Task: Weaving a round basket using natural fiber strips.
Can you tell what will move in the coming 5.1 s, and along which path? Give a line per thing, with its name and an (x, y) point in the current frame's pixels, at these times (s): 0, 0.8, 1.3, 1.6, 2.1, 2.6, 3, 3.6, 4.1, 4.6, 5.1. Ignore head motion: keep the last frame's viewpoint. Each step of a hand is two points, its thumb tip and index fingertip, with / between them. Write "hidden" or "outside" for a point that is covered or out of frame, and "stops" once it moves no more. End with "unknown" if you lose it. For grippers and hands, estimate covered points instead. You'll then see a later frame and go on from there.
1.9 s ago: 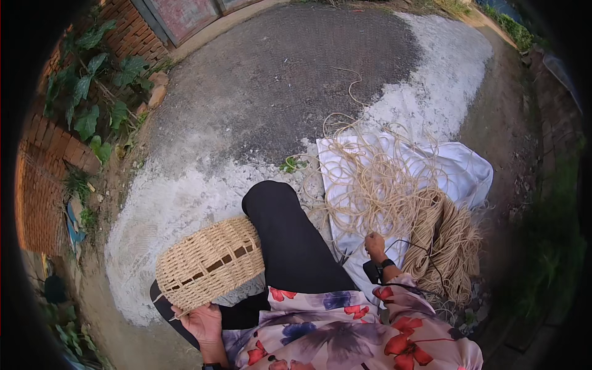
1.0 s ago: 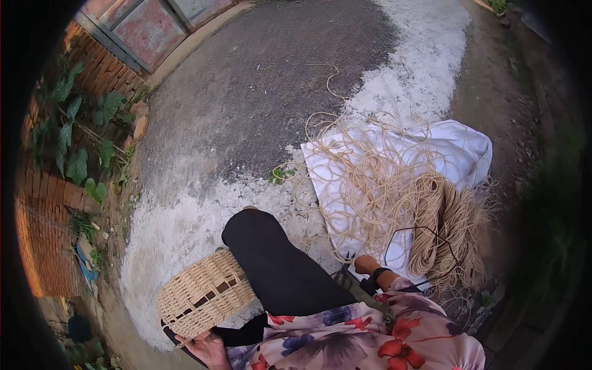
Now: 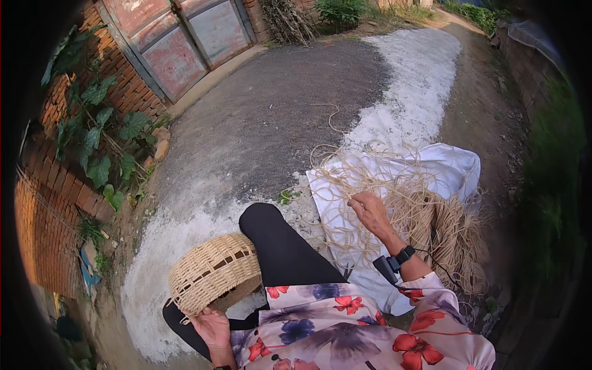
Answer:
round woven basket: (215, 273) (207, 281) (207, 281) (207, 281) (207, 281) (207, 281) (207, 281) (200, 280) (206, 272) (214, 277) (214, 277)
long fiber strand: (350, 198) (254, 286) (259, 242) (228, 280) (213, 302) (190, 283) (194, 307) (195, 319) (203, 339) (210, 339) (210, 357)
left hand: (185, 312)/(189, 299) (239, 293)/(246, 286) (180, 308)/(182, 307) (138, 359)/(136, 353) (175, 315)/(173, 293) (142, 336)/(148, 337) outside (206, 318)/(201, 311) (207, 298)/(201, 292) (241, 286)/(237, 282) (227, 312)/(232, 308)
right hand: (351, 201)/(352, 199) (263, 293)/(257, 274) (345, 168)/(344, 171) (345, 163)/(342, 164) (214, 251)/(219, 246) (256, 225)/(260, 228) (261, 227)/(266, 229) (204, 304)/(202, 296) (207, 295)/(207, 293) (262, 265)/(254, 258) (249, 308)/(250, 304)

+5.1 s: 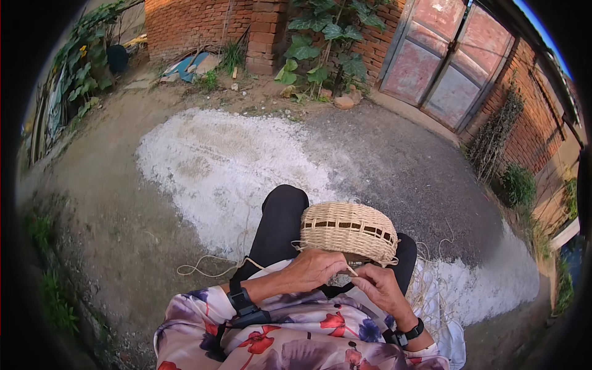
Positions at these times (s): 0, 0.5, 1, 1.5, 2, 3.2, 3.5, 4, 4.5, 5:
long fiber strand: (250, 260) (226, 258) (224, 257) (223, 257) (212, 256) hidden hidden hidden (276, 215) (278, 215)
left hand: (343, 265)/(341, 265) (295, 227)/(289, 228) (298, 226)/(295, 228) (302, 226)/(302, 225) (304, 227)/(303, 225) (316, 220)/(315, 218) (322, 223)/(322, 221) (319, 225)/(318, 222) (328, 220)/(325, 219) (333, 219)/(335, 215)
right hand: (354, 282)/(355, 279) (331, 243)/(323, 242) (322, 240)/(319, 237) (321, 240)/(319, 235) (330, 237)/(323, 230) (330, 235)/(324, 227) (330, 239)/(325, 228) (331, 234)/(322, 226) (341, 230)/(328, 223) (334, 231)/(326, 222)

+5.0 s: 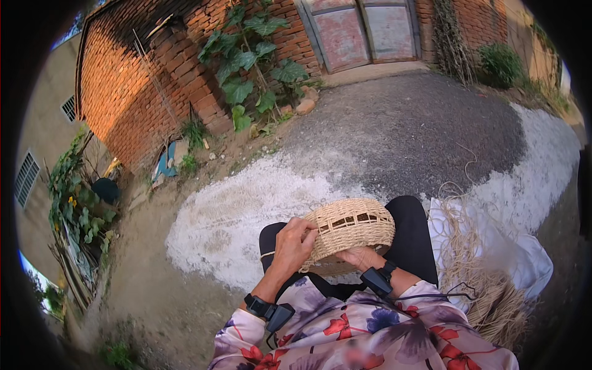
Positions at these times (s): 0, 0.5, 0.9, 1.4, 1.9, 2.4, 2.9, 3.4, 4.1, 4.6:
long fiber strand: (265, 254) (266, 255) (304, 231) (367, 189) (269, 247) (273, 246) (267, 245) (292, 222) (335, 181) hidden
left hand: (314, 231)/(314, 226) (320, 230)/(320, 227) (313, 231)/(313, 228) (367, 196)/(362, 197) (326, 224)/(321, 224) (327, 220)/(333, 215) (315, 229)/(316, 223) (320, 208)/(319, 206) (330, 184)/(329, 187) (335, 199)/(333, 196)
right hand: (337, 234)/(327, 229) (341, 230)/(329, 226) (329, 246)/(325, 240) (327, 247)/(325, 236) (342, 229)/(327, 228) (343, 228)/(330, 222) (340, 228)/(333, 222) (341, 211)/(333, 205) (351, 207)/(336, 205) (349, 207)/(337, 200)

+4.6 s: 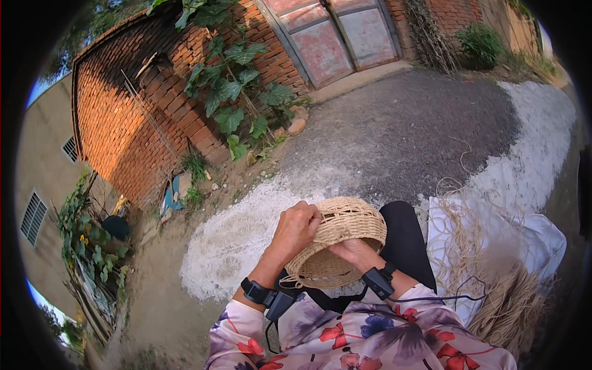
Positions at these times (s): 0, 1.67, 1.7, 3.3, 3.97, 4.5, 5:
round woven basket: (336, 240) (327, 243) stops
long fiber strand: hidden (319, 204) (319, 203) (256, 254) stops
left hand: (317, 218)/(315, 216) (317, 207)/(318, 211) (316, 207)/(317, 211) (340, 214)/(337, 214) stops
right hand: (335, 223)/(324, 217) (360, 245)/(359, 256) (365, 225)/(361, 237) (352, 188)/(357, 210) (345, 203)/(351, 215) (345, 209)/(349, 212) (347, 212)/(348, 212)

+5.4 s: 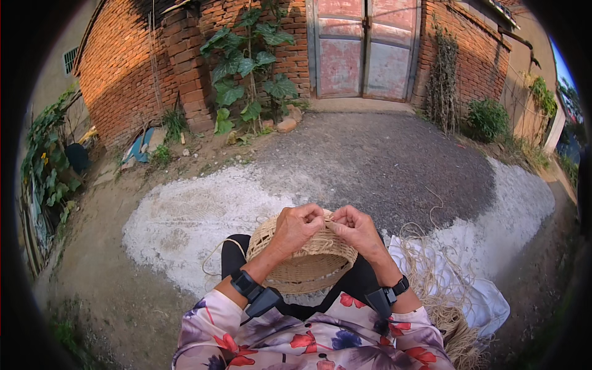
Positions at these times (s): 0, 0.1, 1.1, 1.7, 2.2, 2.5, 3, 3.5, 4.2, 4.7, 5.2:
left hand: (320, 221)/(320, 218) (318, 218)/(318, 218) (320, 218)/(321, 221) (322, 217)/(321, 222) (326, 216)/(326, 219) (331, 218)/(331, 220) (332, 219)/(329, 220) (332, 223)/(328, 225) (330, 223)/(328, 222) (328, 220)/(326, 223) (321, 222)/(320, 216)
right hand: (333, 226)/(334, 224) (329, 225)/(330, 219) (331, 224)/(329, 220) (334, 225)/(334, 220) (335, 224)/(338, 222) (337, 216)/(339, 215) (336, 221)/(336, 213) (335, 223)/(339, 219) (336, 217)/(340, 218) (336, 216)/(338, 216) (328, 213)/(330, 220)

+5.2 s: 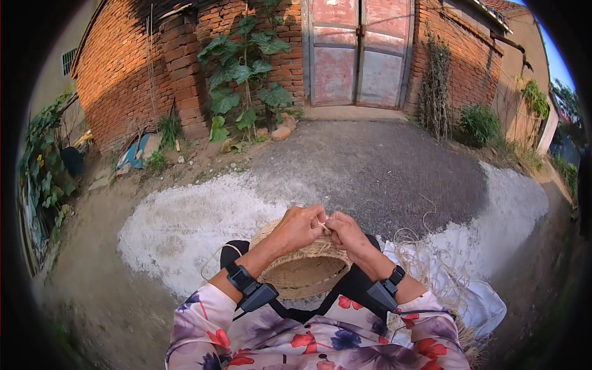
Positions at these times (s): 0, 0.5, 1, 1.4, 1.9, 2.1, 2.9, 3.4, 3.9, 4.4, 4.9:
long fiber strand: (227, 245) (228, 246) (317, 228) (230, 246) (231, 246) (231, 246) (232, 245) (234, 244) (229, 245) (232, 244) (310, 226)
left hand: (320, 227)/(319, 221) (315, 226)/(313, 223) (315, 233)/(309, 232) (316, 226)/(311, 225) (317, 232)/(314, 230) (317, 233)/(314, 232) (315, 227)/(309, 227) (318, 227)/(313, 228) (325, 229)/(322, 232) (311, 225)/(306, 223) (292, 228)/(290, 225)
right hand: (327, 219)/(329, 226) (327, 228)/(328, 227) (326, 232)/(322, 231) (322, 231)/(321, 232) (324, 227)/(325, 229) (323, 228)/(323, 229) (323, 229)/(326, 227) (328, 226)/(328, 226) (326, 228)/(332, 226) (328, 222)/(320, 223) (328, 229)/(333, 229)

